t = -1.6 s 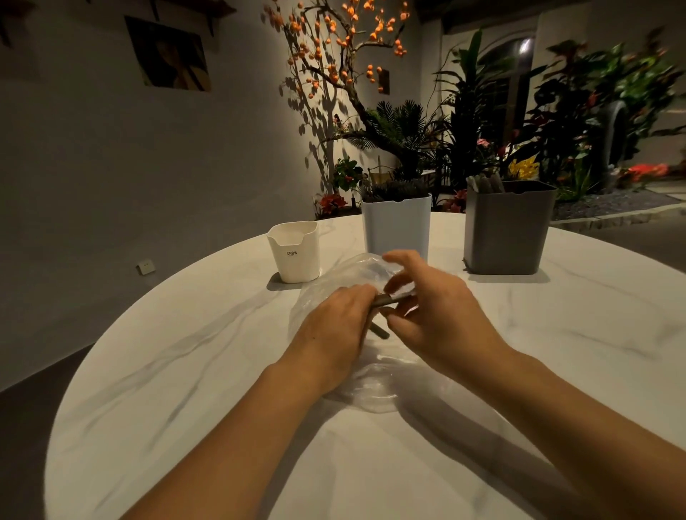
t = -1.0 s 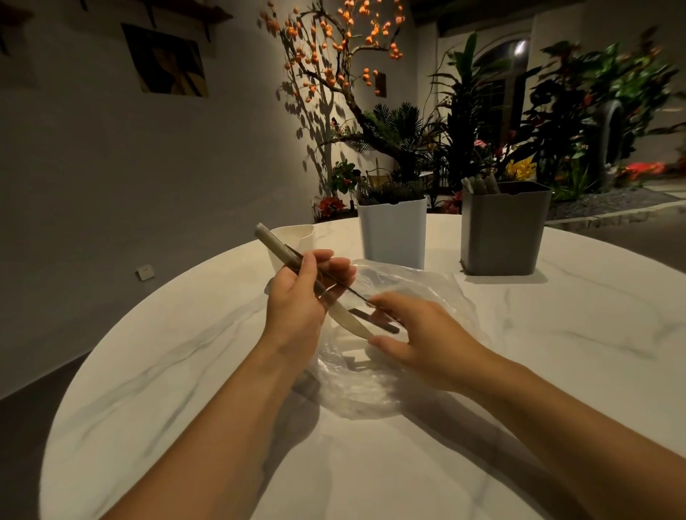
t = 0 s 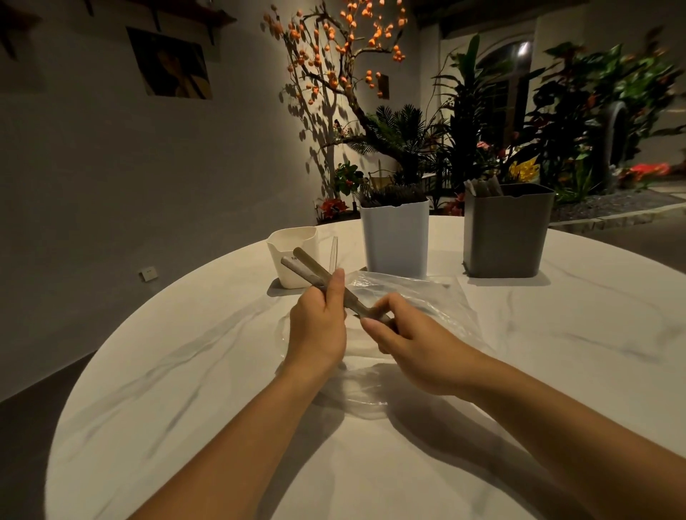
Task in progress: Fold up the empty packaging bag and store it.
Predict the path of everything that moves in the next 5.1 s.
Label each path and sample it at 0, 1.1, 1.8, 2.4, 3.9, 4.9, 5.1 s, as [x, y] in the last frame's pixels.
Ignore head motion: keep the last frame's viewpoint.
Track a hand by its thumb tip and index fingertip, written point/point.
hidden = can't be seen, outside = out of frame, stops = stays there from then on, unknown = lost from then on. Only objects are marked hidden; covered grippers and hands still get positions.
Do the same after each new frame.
bunch of grey plastic knives: [345, 295] [383, 266] [404, 210] [478, 163] hidden hidden hidden
clear plastic utensil: [333, 257] [338, 262] hidden hidden [430, 153] [290, 214] [293, 236]
left hand: [340, 267]/[350, 299] [328, 261]/[335, 266] [394, 185]/[401, 203] [487, 154]/[491, 175] [421, 90]/[446, 140] [255, 172]/[286, 209] [258, 188]/[281, 214]
right hand: [357, 320]/[359, 320] [398, 262]/[398, 255] [401, 179]/[419, 108] [481, 131]/[474, 62] [430, 143]/[425, 128] [291, 200]/[289, 201] [295, 233]/[288, 236]

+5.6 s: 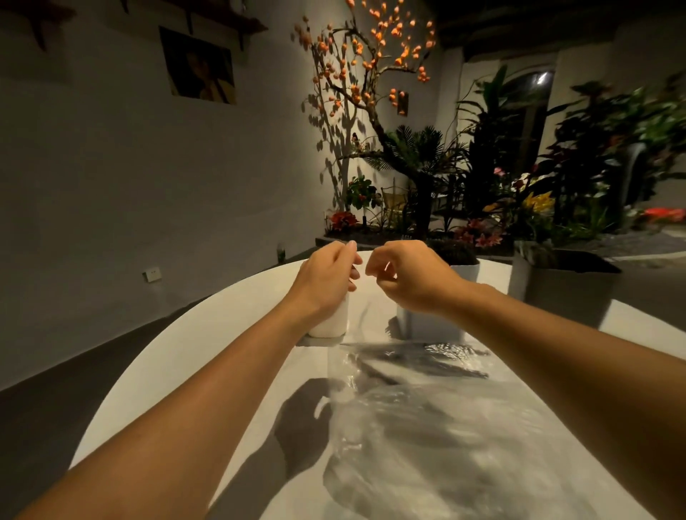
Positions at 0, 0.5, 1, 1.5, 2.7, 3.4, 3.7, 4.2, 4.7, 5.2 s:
clear plastic bag: [439, 445] [439, 445] [428, 404] [424, 407] [424, 427] [442, 458] stops
bunch of grey plastic knives: hidden hidden hidden [428, 413] [442, 417] [456, 384] [475, 373] [481, 376] [422, 365] [457, 399]
left hand: [351, 240]/[361, 264] [421, 423]/[442, 389] [420, 391]/[445, 331] [421, 396]/[431, 361] [427, 415]/[441, 405] [453, 395]/[460, 389] [466, 391]/[478, 400] [439, 374]/[470, 399] [402, 347]/[407, 339] [471, 367]/[461, 361]
right hand: [378, 275]/[367, 275] [450, 398]/[460, 431] [417, 416]/[435, 383] [432, 450]/[429, 406] [453, 439]/[434, 400] [467, 391]/[464, 377] [491, 362]/[484, 354] [512, 350]/[502, 341] [463, 418]/[457, 409] [456, 400]/[438, 386]

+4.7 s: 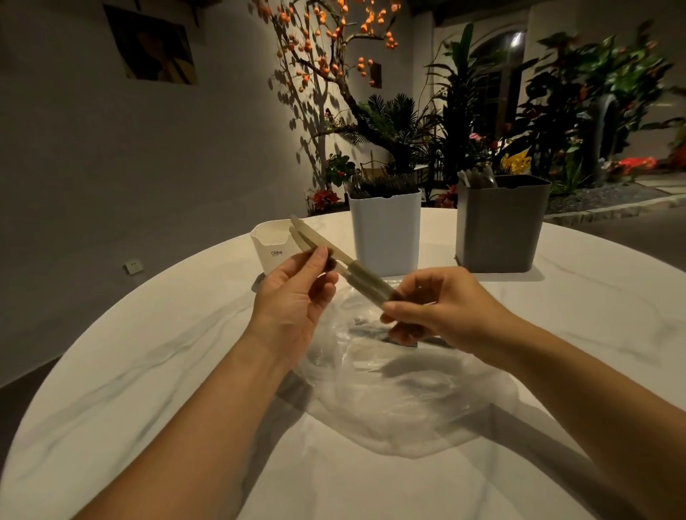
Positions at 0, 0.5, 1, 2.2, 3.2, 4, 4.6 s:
clear plastic bag: [397, 375] [397, 375] [397, 375] [397, 375] [397, 375] [392, 336] [381, 343]
bunch of grey plastic knives: [348, 268] [374, 287] [393, 291] [531, 103] hidden hidden hidden
pair of grey plastic knives: [413, 342] [413, 342] [413, 342] [413, 342] [413, 342] [380, 326] [380, 340]
left hand: [326, 251]/[336, 248] [378, 250]/[373, 250] [395, 247]/[391, 245] [500, 95]/[515, 88] [450, 142]/[458, 155] [404, 357]/[388, 261] [370, 350]/[355, 269]
right hand: [388, 310]/[385, 306] [376, 290]/[363, 284] [377, 226]/[369, 209] [533, 63]/[532, 33] [466, 151]/[472, 164] [376, 345]/[386, 323] [402, 356]/[400, 339]

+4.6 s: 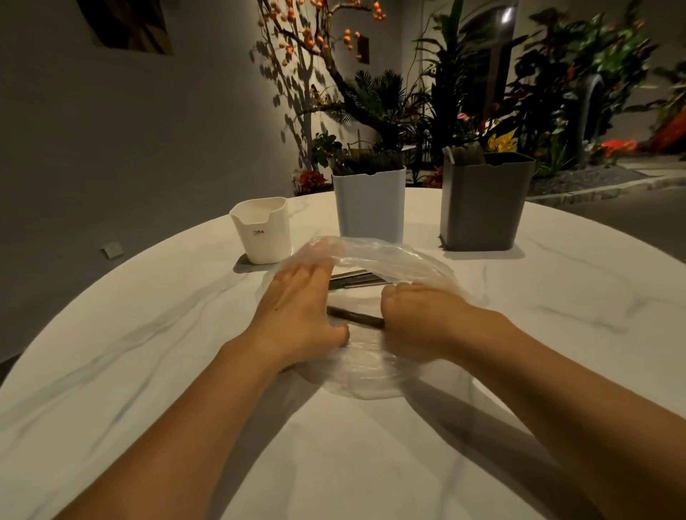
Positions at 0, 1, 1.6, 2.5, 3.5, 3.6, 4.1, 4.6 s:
clear plastic bag: [364, 322] [363, 317] [363, 318] [378, 336] stops
pair of grey plastic knives: [362, 318] [372, 299] [364, 303] [345, 265] [370, 224] [384, 219] [458, 146] [501, 79]
left hand: [353, 328]/[337, 247] [311, 324]/[325, 270] [315, 310]/[345, 270] [373, 250]/[363, 265] [386, 154]/[394, 190] [403, 151]/[410, 184] [480, 115]/[486, 138] [517, 49]/[527, 57]
right hand: [384, 333]/[382, 317] [400, 319]/[401, 309] [383, 334]/[376, 308] [351, 294]/[338, 295] [372, 112]/[350, 104] [383, 122]/[357, 105] [478, 57]/[467, 38] [522, 26]/outside

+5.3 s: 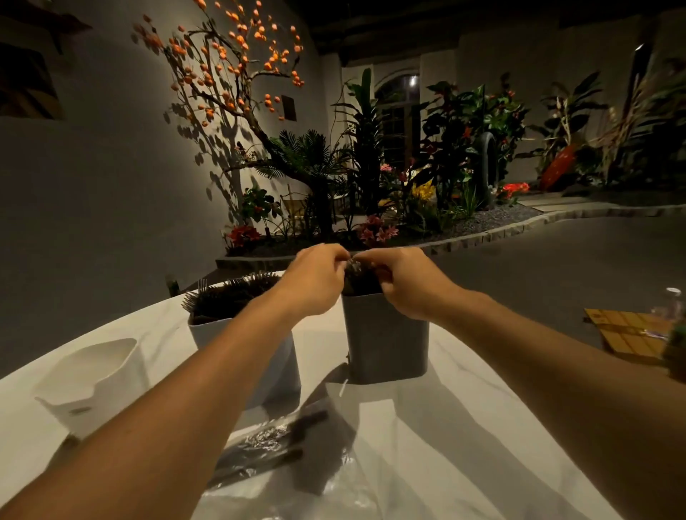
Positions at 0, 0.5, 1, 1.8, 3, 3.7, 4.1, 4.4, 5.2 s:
clear plastic bag: [289, 502] [289, 502] [289, 502] [269, 485] [252, 509] [259, 519] [267, 511] [258, 500] outside
left hand: [344, 261]/[353, 256] [305, 275]/[309, 267] outside outside outside outside outside outside outside
right hand: [376, 281]/[352, 255] [322, 274]/[326, 277] outside outside outside outside outside outside outside

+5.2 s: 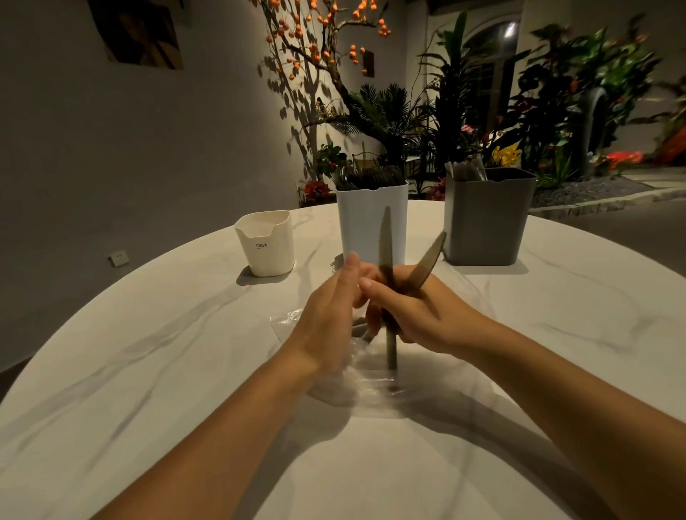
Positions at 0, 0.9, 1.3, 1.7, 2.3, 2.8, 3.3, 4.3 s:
clear plastic bag: [375, 359] [375, 359] [375, 359] [375, 359] [375, 359] [375, 359] [375, 359] [387, 327]
pair of grey plastic knives: [394, 295] [344, 241] [332, 215] [381, 163] [507, 84] [471, 165] hidden hidden
left hand: [356, 252]/[396, 271] [336, 184]/[366, 194] [328, 146]/[359, 165] [400, 83]/[425, 122] [489, 9]/[522, 66] [468, 100]/[476, 149] [442, 98]/[447, 148] [391, 353]/[365, 274]
right hand: [361, 281]/[353, 296] [339, 288]/[339, 280] [381, 149]/[372, 160] [406, 88]/[390, 64] [515, 37]/[523, 4] [482, 167]/[467, 158] [454, 138]/[454, 157] [386, 337]/[373, 310]

